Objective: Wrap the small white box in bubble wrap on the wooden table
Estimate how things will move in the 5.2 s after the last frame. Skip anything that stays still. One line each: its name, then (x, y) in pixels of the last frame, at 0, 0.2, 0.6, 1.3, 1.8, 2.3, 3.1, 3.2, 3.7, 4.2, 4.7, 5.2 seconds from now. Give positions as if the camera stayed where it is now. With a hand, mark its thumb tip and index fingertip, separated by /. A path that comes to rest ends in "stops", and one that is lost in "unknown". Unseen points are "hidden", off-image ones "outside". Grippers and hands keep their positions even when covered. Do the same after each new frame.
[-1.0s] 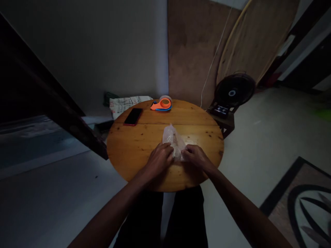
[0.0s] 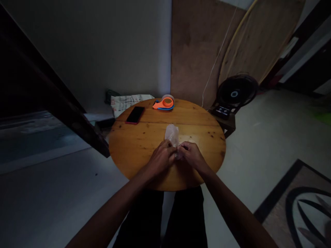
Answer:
left hand: (175, 153)/(179, 154) (175, 152)/(178, 150) (174, 152)/(178, 140) (168, 152)/(171, 144) (173, 153)/(172, 154) (172, 152)/(172, 155) (174, 152)/(177, 148) stops
right hand: (178, 147)/(178, 153) (178, 148)/(178, 154) (179, 152)/(176, 157) (175, 154)/(172, 156) (178, 154)/(173, 157) (179, 144)/(173, 146) (169, 143)/(167, 141) (171, 141)/(167, 137) (174, 132)/(176, 133) (171, 135)/(175, 133) (171, 132)/(174, 131) (173, 136)/(175, 135)

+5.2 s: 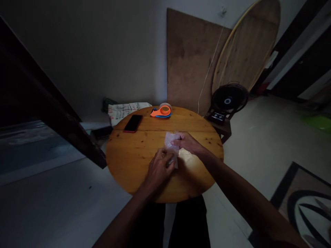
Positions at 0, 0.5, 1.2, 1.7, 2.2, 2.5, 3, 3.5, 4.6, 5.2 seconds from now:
clear bubble wrap sheet: (172, 147) (172, 153) (171, 163) (170, 165) (170, 166) (172, 160) (169, 155) (169, 154) (168, 154) (170, 156)
left hand: (173, 162)/(176, 157) (172, 162)/(162, 146) (171, 162)/(171, 158) (167, 172)/(171, 163) (167, 168)/(172, 163) (171, 164)/(172, 158) (167, 152)/(169, 150) (170, 152)/(171, 146) stops
right hand: (172, 144)/(173, 143) (173, 153)/(175, 153) (177, 165)/(171, 162) (179, 170)/(170, 167) (177, 170)/(170, 168) (178, 161)/(173, 158) (173, 159)/(170, 146) (173, 159)/(176, 146) (173, 154)/(176, 142) (172, 153)/(171, 153)

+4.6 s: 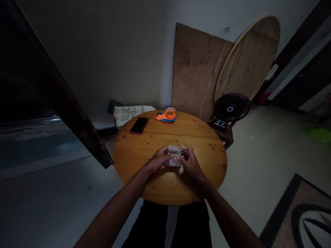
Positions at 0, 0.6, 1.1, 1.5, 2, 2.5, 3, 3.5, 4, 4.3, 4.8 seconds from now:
left hand: (176, 157)/(177, 150) (176, 155)/(174, 148) (176, 154)/(173, 145) (174, 152)/(173, 144) (173, 151)/(174, 145) (173, 151)/(173, 147) (175, 154)/(173, 146) (174, 154)/(172, 144) (173, 153)/(171, 145) (173, 153)/(172, 145) (169, 148)/(167, 143)
right hand: (178, 157)/(181, 145) (178, 156)/(177, 156) (178, 148)/(177, 150) (176, 152)/(173, 154) (177, 165)/(174, 156) (177, 163)/(173, 157) (177, 163)/(173, 159) (177, 163)/(174, 157) (176, 165)/(174, 160) (175, 165)/(173, 159) (190, 169)/(187, 162)

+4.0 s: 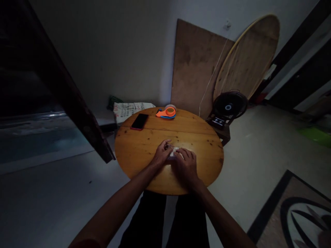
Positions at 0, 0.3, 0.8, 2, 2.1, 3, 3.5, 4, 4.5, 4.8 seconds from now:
left hand: (174, 147)/(172, 140) (174, 147)/(172, 140) (170, 142)/(168, 138) (168, 145)/(166, 137) (165, 143)/(164, 137) (173, 148)/(172, 140) stops
right hand: (177, 158)/(174, 154) (176, 158)/(173, 153) (189, 162)/(187, 156) (183, 141)/(179, 141) (183, 143)/(181, 143) (179, 148)/(178, 149) (178, 151)/(175, 151) stops

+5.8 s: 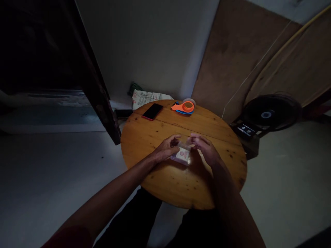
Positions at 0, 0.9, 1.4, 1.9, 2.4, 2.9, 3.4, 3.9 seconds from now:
clear bubble wrap sheet: (182, 154) (188, 148) (184, 148) (184, 147) (185, 148) (183, 148) (182, 146) (180, 148)
left hand: (181, 150)/(181, 137) (183, 150)/(187, 145) (180, 148)/(183, 139) (180, 147)/(181, 138) (181, 148)/(181, 139) (171, 140)/(172, 135) (170, 136)/(170, 137) (163, 135)/(162, 136)
right hand: (193, 140)/(190, 136) (198, 136)/(198, 133) (200, 135)/(199, 140) (195, 142)/(194, 144) (198, 143)/(199, 136) (197, 143)/(199, 136) (198, 141)/(195, 142) (201, 144)/(199, 143)

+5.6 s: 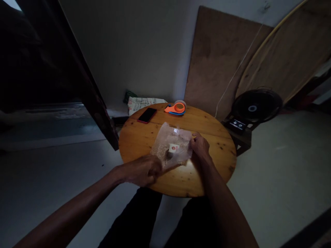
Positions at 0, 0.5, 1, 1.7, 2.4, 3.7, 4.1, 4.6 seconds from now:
clear bubble wrap sheet: (172, 147) (170, 149) (171, 153) (171, 155) (170, 154) (171, 152) stops
right hand: (193, 140)/(193, 135) (192, 139)/(193, 135) (194, 140)/(192, 138) (191, 139)/(191, 140) (186, 139)/(183, 135) (186, 139)/(186, 134) (186, 139)/(187, 134) (187, 138)/(189, 133)

